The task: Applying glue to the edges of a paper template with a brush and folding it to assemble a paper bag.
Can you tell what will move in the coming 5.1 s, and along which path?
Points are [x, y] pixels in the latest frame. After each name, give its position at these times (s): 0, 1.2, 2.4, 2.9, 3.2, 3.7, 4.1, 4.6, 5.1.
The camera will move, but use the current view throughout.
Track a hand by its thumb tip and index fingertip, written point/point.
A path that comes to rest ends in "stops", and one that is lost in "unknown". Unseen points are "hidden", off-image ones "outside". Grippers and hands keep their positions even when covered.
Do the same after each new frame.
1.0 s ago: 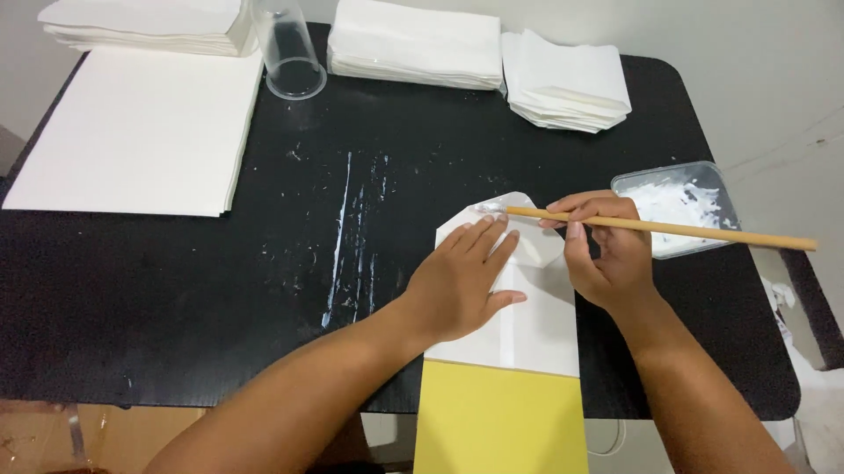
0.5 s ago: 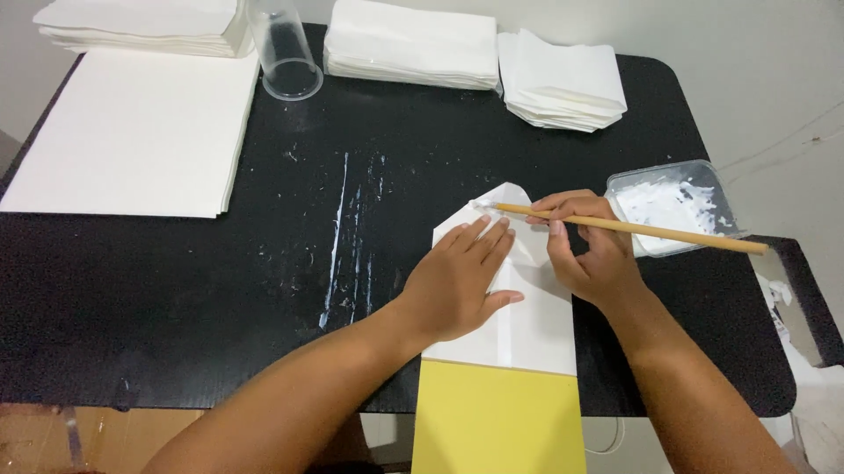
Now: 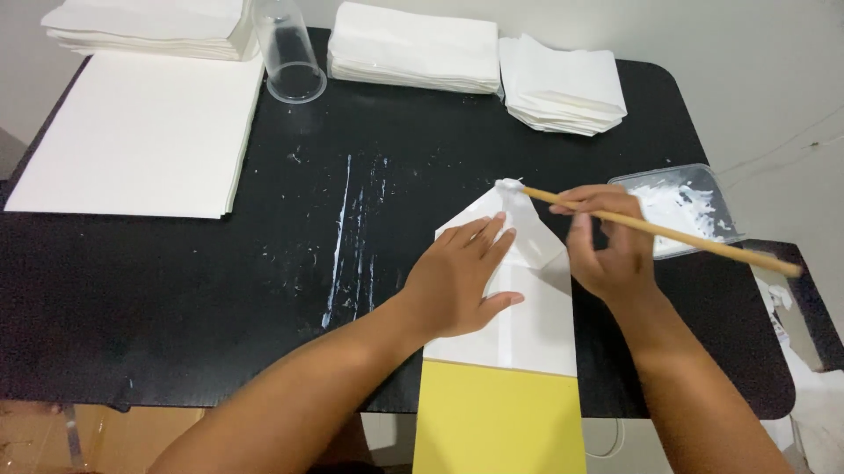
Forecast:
wooden glue brush: [651, 228] [669, 201] [681, 182] [659, 191] [677, 205] [670, 207] [657, 208] [713, 197] [786, 188]
left hand: [520, 297]/[510, 235] [520, 297]/[511, 232] [521, 297]/[515, 228] [520, 297]/[516, 229] [521, 297]/[514, 229] [519, 297]/[514, 228] [517, 297]/[515, 229] [519, 297]/[517, 230] [518, 280]/[515, 226]
right hand: [577, 209]/[578, 210] [593, 193]/[602, 188] [612, 179]/[624, 176] [592, 186]/[603, 180] [605, 194]/[618, 192] [599, 198]/[612, 198] [591, 201]/[600, 200] [631, 202]/[651, 192] [772, 181]/[806, 166]

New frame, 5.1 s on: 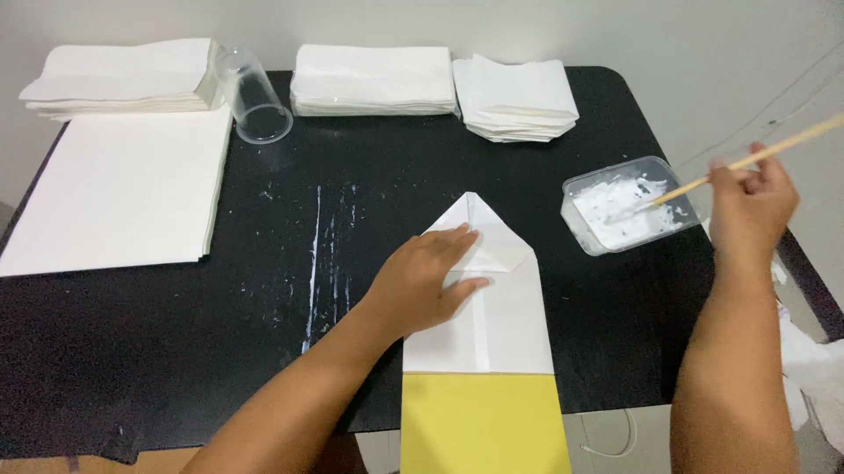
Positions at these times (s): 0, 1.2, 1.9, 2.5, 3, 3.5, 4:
wooden glue brush: [728, 169] [700, 166] stops
white paper bag on yellow template: [479, 336] [478, 334] [472, 346] stops
left hand: [483, 285]/[475, 235] [462, 260]/[457, 243] [456, 258]/[426, 220] [458, 267]/[438, 212] [442, 256]/[446, 222] [451, 285]/[451, 239] [453, 282]/[453, 251]
right hand: [717, 163]/[746, 145] [739, 150]/[790, 132] [476, 269]/[506, 219] [475, 274]/[496, 209] [472, 256]/[477, 205] [470, 262]/[461, 247] [472, 271]/[462, 255]

